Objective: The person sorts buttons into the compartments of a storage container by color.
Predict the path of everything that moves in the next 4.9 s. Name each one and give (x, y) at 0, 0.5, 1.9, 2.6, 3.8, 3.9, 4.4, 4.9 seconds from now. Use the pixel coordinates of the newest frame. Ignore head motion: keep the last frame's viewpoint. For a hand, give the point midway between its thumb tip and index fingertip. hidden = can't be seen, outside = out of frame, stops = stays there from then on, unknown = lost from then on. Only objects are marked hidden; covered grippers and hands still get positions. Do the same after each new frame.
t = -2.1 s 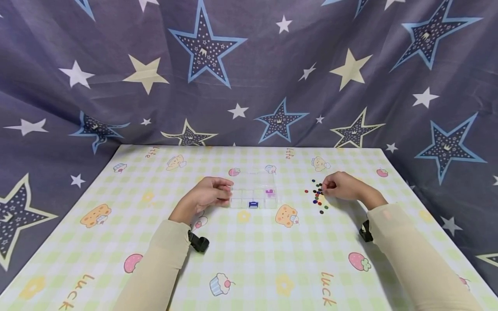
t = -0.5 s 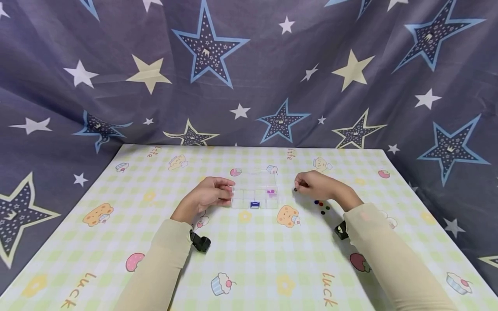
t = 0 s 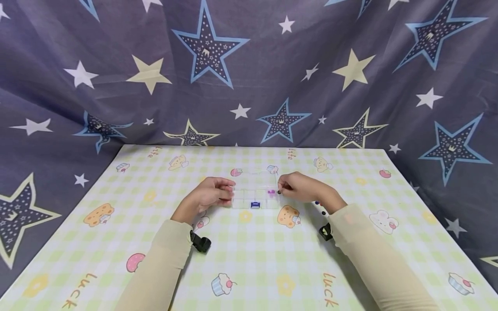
black button: (279, 192) (275, 203) stops
black button: (322, 185) (322, 185) (322, 185) (322, 185) (322, 184) (322, 184) (316, 178) (303, 179)
right hand: (276, 191) (274, 188) (315, 179) (317, 184) (316, 183) (317, 183) (312, 178) (298, 177)

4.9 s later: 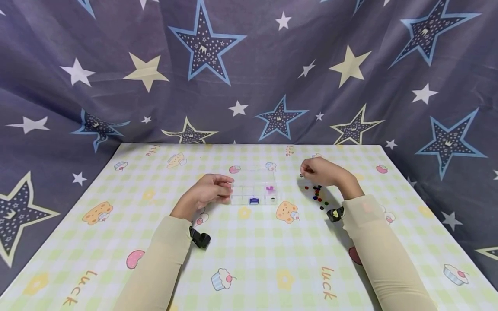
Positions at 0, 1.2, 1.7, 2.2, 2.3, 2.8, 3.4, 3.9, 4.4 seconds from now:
black button: (301, 175) (274, 193) stops
right hand: (296, 173) (269, 190) (281, 181) (302, 174) (304, 174) (314, 181) stops

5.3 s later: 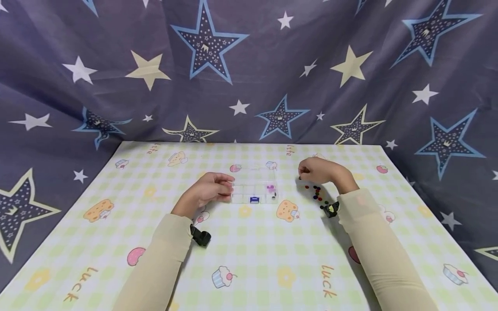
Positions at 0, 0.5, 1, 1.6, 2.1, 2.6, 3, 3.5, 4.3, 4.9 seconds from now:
black button: (300, 178) (284, 179) (270, 194) stops
black button: (314, 187) (314, 187) hidden hidden hidden (315, 187) (315, 186) (309, 181) (287, 182) (276, 188)
right hand: (295, 177) (281, 177) (268, 188) (290, 184) (304, 185) (307, 187) (310, 186) (305, 181) (284, 182) (273, 187)

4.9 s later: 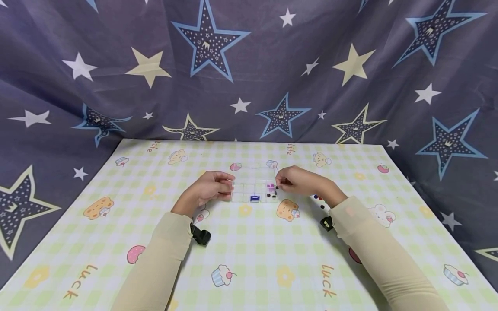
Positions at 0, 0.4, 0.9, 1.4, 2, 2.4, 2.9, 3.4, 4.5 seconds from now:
black button: (322, 206) (322, 206) (322, 206) (322, 206) (322, 206) (322, 207) (320, 204) (304, 195) (276, 190)
right hand: (274, 186) (267, 190) (281, 190) (304, 196) (317, 205) (316, 206) (315, 204) (299, 195) (273, 190)

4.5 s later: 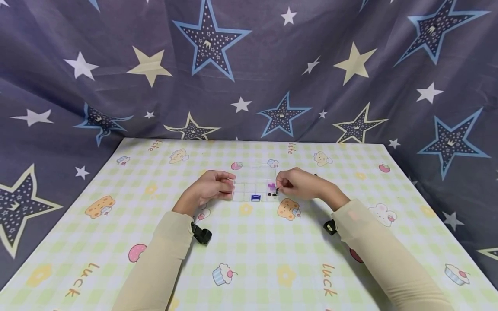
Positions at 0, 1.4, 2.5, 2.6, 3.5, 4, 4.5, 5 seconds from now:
green button: hidden (328, 201) (314, 192) (309, 191) (279, 182) (266, 180) (262, 184) (262, 184)
right hand: (274, 189) (320, 197) (308, 193) (303, 191) (274, 181) (263, 179) (263, 177) (285, 176)

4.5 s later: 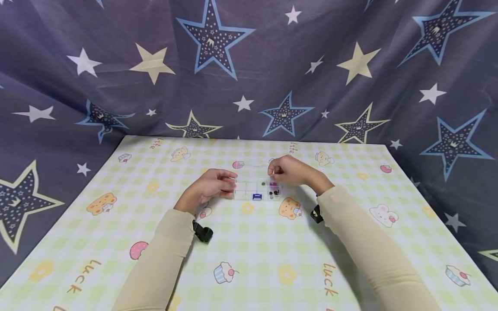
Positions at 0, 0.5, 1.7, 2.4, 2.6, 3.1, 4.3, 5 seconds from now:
green button: hidden hidden (319, 191) (320, 192) (320, 191) (319, 191) (290, 180) (270, 180)
right hand: (265, 176) (286, 176) (313, 191) (315, 193) (314, 192) (315, 193) (286, 180) (267, 179)

